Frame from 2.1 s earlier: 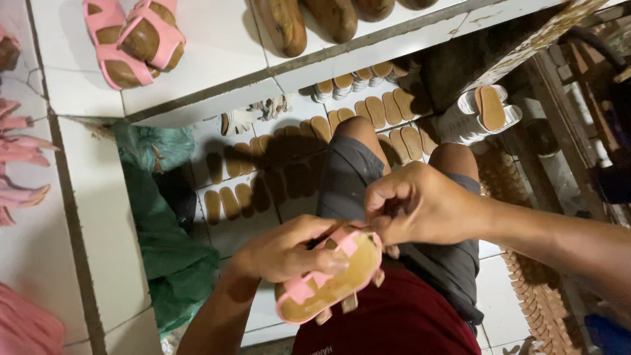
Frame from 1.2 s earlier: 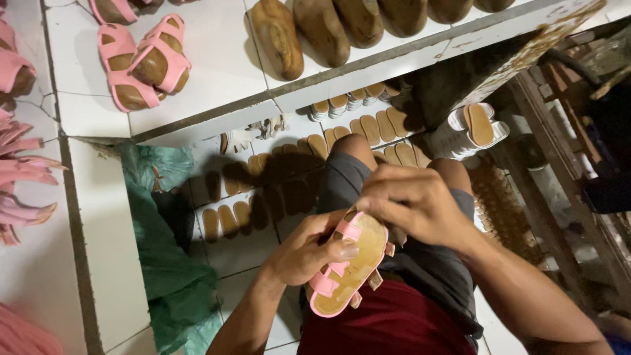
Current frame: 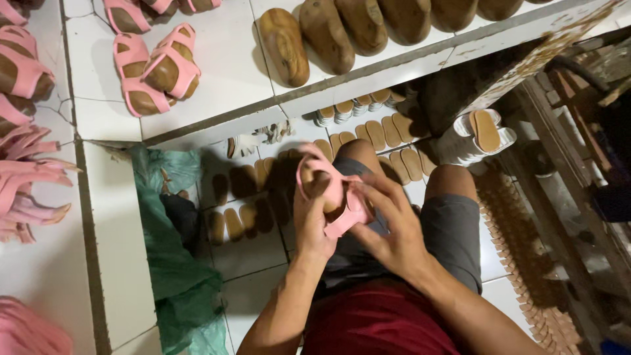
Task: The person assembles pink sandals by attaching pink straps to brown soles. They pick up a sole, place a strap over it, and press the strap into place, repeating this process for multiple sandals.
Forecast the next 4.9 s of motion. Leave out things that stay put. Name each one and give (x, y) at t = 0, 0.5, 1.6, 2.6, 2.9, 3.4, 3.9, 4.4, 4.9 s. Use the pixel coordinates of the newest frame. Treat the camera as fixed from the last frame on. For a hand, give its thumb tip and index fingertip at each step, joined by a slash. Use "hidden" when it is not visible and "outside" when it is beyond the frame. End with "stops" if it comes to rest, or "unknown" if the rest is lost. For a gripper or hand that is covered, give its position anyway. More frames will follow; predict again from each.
pink sandal strap upper: (333, 192) (284, 187) (240, 191) (339, 191) (333, 161) (348, 211) (337, 154) (346, 150) (387, 114)
pink and brown insole: (314, 182) (263, 190) (247, 184) (312, 223) (316, 229) (294, 248) (319, 280) (327, 267) (52, 330)
wooden shoe last: (323, 195) (292, 198) (254, 50) stops
left hand: (328, 179)/(320, 152) (262, 197)/(253, 170) (226, 190)/(217, 176) (283, 232)/(287, 216) (304, 265)/(304, 255) (292, 251)/(293, 234) (303, 301)/(302, 281) (300, 299)/(313, 278) outside
right hand: (352, 225)/(361, 187) (314, 223)/(323, 207) (247, 245)/(238, 156) (322, 201)/(316, 187) (316, 179)/(315, 174) (326, 216)/(318, 210) (325, 186)/(326, 182) (320, 187)/(316, 187) (356, 146)/(355, 155)

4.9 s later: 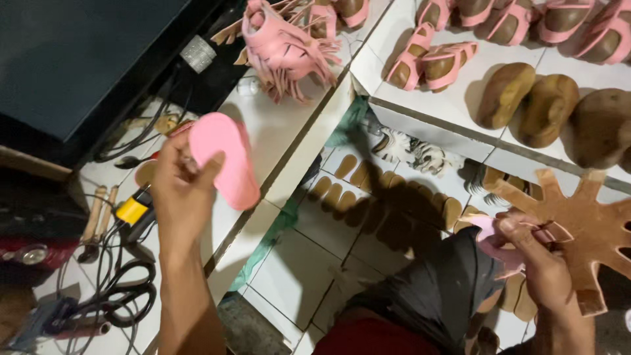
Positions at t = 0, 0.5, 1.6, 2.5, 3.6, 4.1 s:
pink sandal strap upper: (567, 227) (486, 203) (406, 175) (275, 24) (280, 55) (280, 55)
pink and brown insole: (222, 156) (220, 150) (220, 150) (220, 150) (239, 126) (217, 144)
stack of pink insoles: (235, 173) (235, 173) (235, 173) (235, 173) (231, 140) (222, 151)
left hand: (224, 159)/(203, 136) (400, 245)/(401, 224) (381, 187)/(384, 169) outside/(222, 15) (198, 145)/(188, 129) (189, 145)/(157, 133)
right hand: (510, 225)/(498, 232) (463, 210)/(464, 195) (397, 196)/(402, 177) outside (220, 160)/(207, 144) (232, 160)/(229, 123)

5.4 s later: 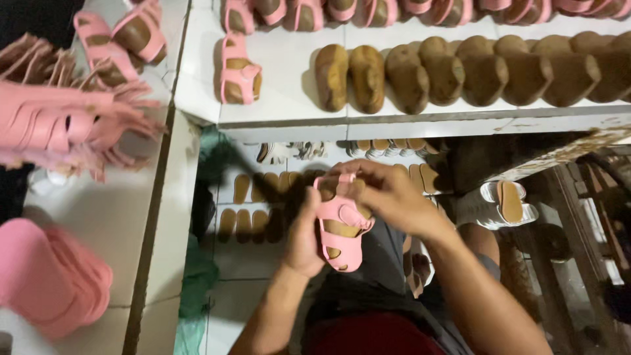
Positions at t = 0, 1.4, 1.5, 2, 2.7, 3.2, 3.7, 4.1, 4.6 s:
pink sandal strap upper: (341, 222) (360, 230) (363, 232) (345, 256) (370, 230) (361, 195) (370, 211) (360, 207) (369, 217)
pink and brown insole: hidden (399, 238) (402, 233) (385, 249) (402, 210) (403, 208) (413, 214) (394, 228) (403, 233)
wooden shoe last: (340, 225) (361, 213) (366, 215) hidden hidden hidden (371, 214) hidden hidden
left hand: (307, 186)/(343, 174) (397, 215)/(387, 180) (404, 220)/(394, 185) (363, 211)/(383, 190) (364, 234)/(364, 171) (395, 211)/(389, 167) (415, 230)/(392, 179) (386, 214)/(394, 187) (409, 220)/(398, 184)
right hand: (349, 183)/(337, 171) (404, 218)/(401, 199) (406, 225)/(404, 204) (422, 223)/(415, 226) (417, 248)/(403, 197) (416, 228)/(424, 205) (409, 240)/(418, 224) (416, 236)/(410, 238) (408, 260)/(421, 248)

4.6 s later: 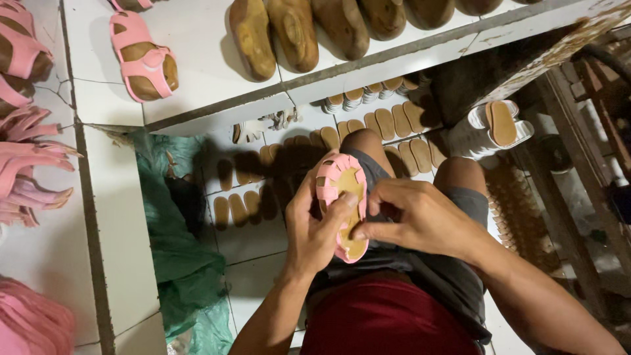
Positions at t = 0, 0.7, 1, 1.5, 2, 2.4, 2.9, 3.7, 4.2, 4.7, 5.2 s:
pink sandal strap upper: (333, 185) (339, 193) (308, 181) (321, 180) (345, 196) (367, 209) (356, 198) (366, 213) (363, 218) (362, 149) (323, 185)
pink and brown insole: (349, 207) (335, 225) (330, 197) (333, 211) (358, 219) (357, 227) (356, 237) (371, 250) (366, 248) (352, 194) (328, 182)
wooden shoe last: hidden hidden hidden hidden hidden (369, 209) hidden hidden hidden hidden (334, 198)
left hand: (351, 192)/(336, 153) (316, 204)/(344, 161) (327, 196)/(312, 158) (334, 189)/(342, 155) (359, 215)/(355, 170) (375, 226)/(362, 171) (360, 216)/(370, 182) (374, 232)/(386, 199) (375, 236)/(377, 210) (331, 186)/(330, 143) (312, 181)/(306, 144)
right hand: (361, 234)/(376, 217) (412, 202)/(411, 217) (357, 238)/(368, 213) (364, 232)/(367, 233) (386, 210)/(390, 181) (381, 217)/(392, 204) (407, 204)/(401, 182) (411, 219)/(404, 196) (396, 205)/(402, 191) (407, 208)/(361, 181) (364, 224)/(370, 188)

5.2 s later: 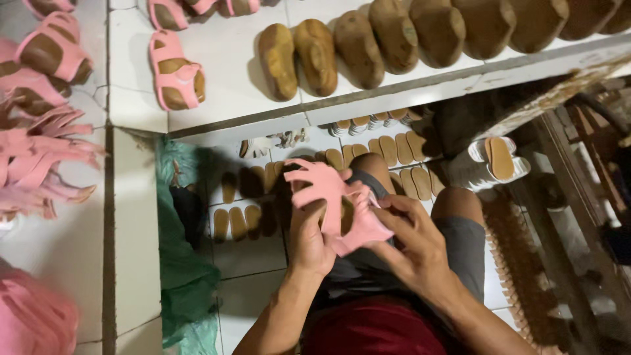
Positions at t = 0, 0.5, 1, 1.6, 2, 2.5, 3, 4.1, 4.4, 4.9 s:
pink sandal strap upper: (333, 202) (335, 208) (364, 195) (105, 263) (224, 237) (314, 203) (366, 234) (376, 170) (387, 170) (370, 177)
pink and brown insole: (339, 201) (322, 188) (306, 176) (300, 183) (297, 188) (292, 194) (316, 242) (205, 345) (179, 248) (155, 243)
wooden shoe last: (343, 215) (336, 251) (315, 224) (251, 150) (205, 61) (226, 62) stops
left hand: (324, 197)/(320, 163) (338, 213)/(332, 185) (302, 195)/(299, 176) (66, 277)/(21, 273) (239, 222)/(232, 206) (287, 192)/(286, 182) (310, 230)/(311, 228) (165, 274)/(186, 257) (150, 244)/(126, 214) (110, 253)/(71, 239)
right hand: (370, 242)/(377, 208) (357, 223)/(364, 176) (336, 224)/(345, 180) (277, 165)/(303, 171) (201, 98)/(235, 92) (310, 209)/(309, 178) (347, 217)/(343, 210) (364, 161)/(360, 158) (383, 175)/(380, 174) (371, 170)/(362, 173)

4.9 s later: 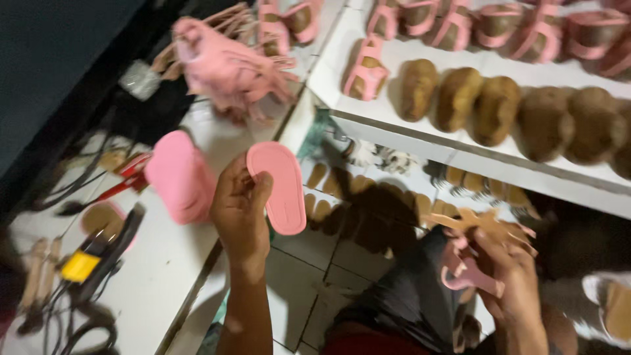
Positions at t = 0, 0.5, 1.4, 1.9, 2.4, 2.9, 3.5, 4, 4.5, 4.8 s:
pink sandal strap upper: (478, 242) (455, 230) (382, 205) (352, 155) (193, 22) (211, 55) (218, 63) stops
pink and brown insole: (278, 187) (182, 169) (168, 175) stops
pink sandal on wooden last: (367, 70) (367, 70) (367, 70) (367, 70) (367, 70) hidden hidden (360, 66) (367, 175) (423, 236)
left hand: (266, 177)/(250, 153) (173, 167)/(123, 153) (385, 233)/(398, 215) (330, 168)/(330, 152) (151, 2)/outside (227, 126)/(233, 109) (247, 130)/(250, 115) (373, 89)/(345, 40) (329, 133)/(371, 127) (407, 172)/(454, 175)
right hand: (483, 236)/(471, 234) (466, 232)/(458, 225) (443, 228)/(432, 217) (353, 178)/(361, 159) (152, 3)/outside (196, 52)/(194, 43) (179, 31)/(171, 0) (389, 148)/(389, 132) (436, 208)/(434, 191) (454, 246)/(468, 206)

